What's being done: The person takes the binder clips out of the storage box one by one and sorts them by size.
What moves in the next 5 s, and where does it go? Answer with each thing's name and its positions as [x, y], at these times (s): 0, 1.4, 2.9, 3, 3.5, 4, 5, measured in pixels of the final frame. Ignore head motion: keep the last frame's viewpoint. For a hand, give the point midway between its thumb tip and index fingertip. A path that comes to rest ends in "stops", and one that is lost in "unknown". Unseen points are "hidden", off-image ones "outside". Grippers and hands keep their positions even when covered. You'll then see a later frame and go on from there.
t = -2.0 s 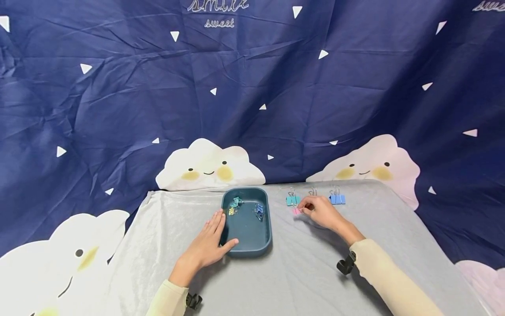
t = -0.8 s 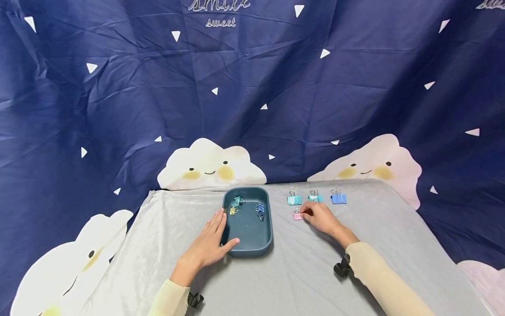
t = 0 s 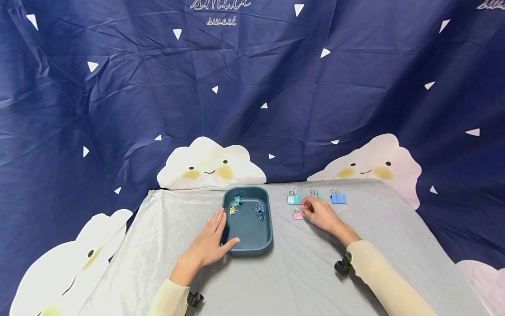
medium blue binder clip: [260, 208] [260, 208] hidden hidden [257, 211] [257, 208] [285, 197]
right hand: [308, 208] [256, 197] [261, 211] [260, 208] [263, 209] [264, 206] [290, 194]

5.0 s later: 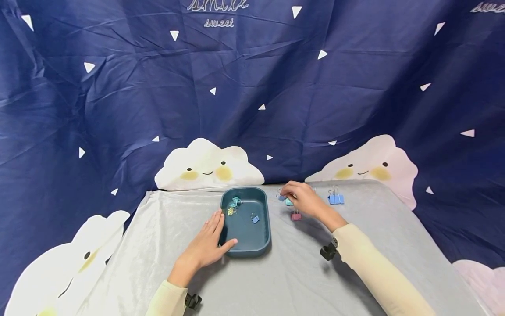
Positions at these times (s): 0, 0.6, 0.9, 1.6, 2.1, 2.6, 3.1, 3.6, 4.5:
medium blue binder clip: [282, 197] [298, 199] [306, 201] [315, 209] [316, 214] stops
right hand: [288, 195] [305, 197] [313, 199] [323, 207] [324, 211] [326, 213] [326, 214] [327, 213] [314, 201]

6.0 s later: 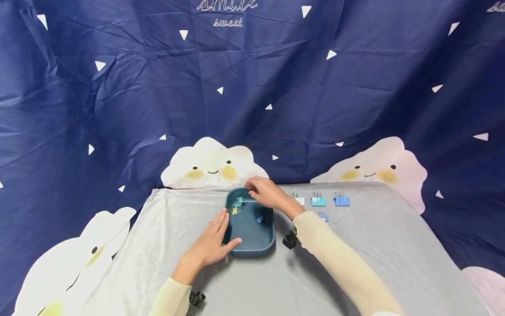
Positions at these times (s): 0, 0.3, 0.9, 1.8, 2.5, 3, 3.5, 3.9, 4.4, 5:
medium teal binder clip: [241, 201] [241, 201] [241, 204] [242, 208] [241, 210] [242, 208] [247, 205] [250, 203] [259, 201] [274, 198]
right hand: [253, 190] [247, 191] [241, 209] [249, 211] [246, 208] [248, 205] [252, 201] [258, 199] [267, 197] [282, 195]

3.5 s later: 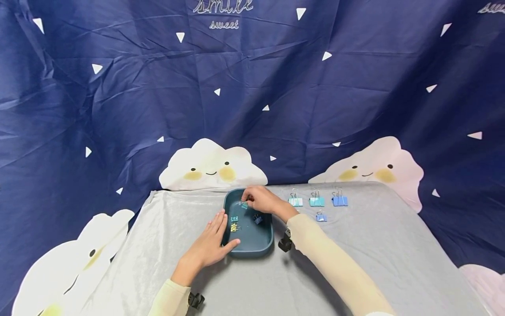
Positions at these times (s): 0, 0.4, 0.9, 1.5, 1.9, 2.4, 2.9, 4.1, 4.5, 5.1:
medium teal binder clip: [245, 205] [248, 204] [257, 202] [272, 198] [284, 198] [304, 200] [317, 201] [340, 210] [343, 214] [344, 215]
right hand: [250, 201] [256, 200] [265, 198] [280, 196] [292, 195] [312, 197] [325, 199] [352, 208] [353, 213] [354, 215]

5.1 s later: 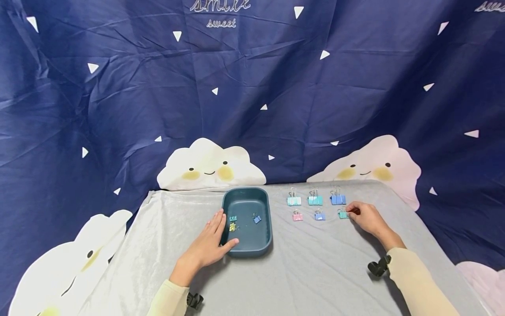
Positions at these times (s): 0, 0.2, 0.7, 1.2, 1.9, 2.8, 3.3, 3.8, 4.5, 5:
right hand: [353, 213] [353, 213] [352, 212] [344, 201] [315, 196] [269, 199] [248, 211] [239, 216] [235, 226] [248, 225]

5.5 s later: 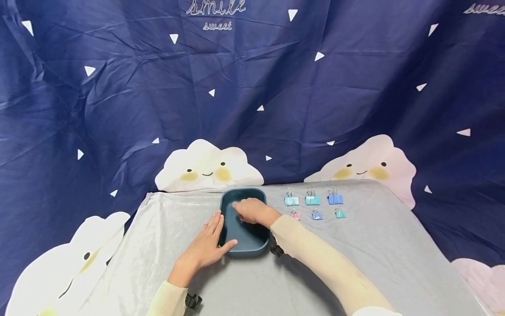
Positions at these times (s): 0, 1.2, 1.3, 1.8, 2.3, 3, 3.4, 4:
small yellow binder clip: hidden [243, 209] [243, 209] [245, 209] [250, 207] [262, 200] [271, 198] [282, 203]
right hand: [245, 214] [247, 212] [247, 210] [249, 206] [255, 203] [269, 197] [278, 196] [290, 202]

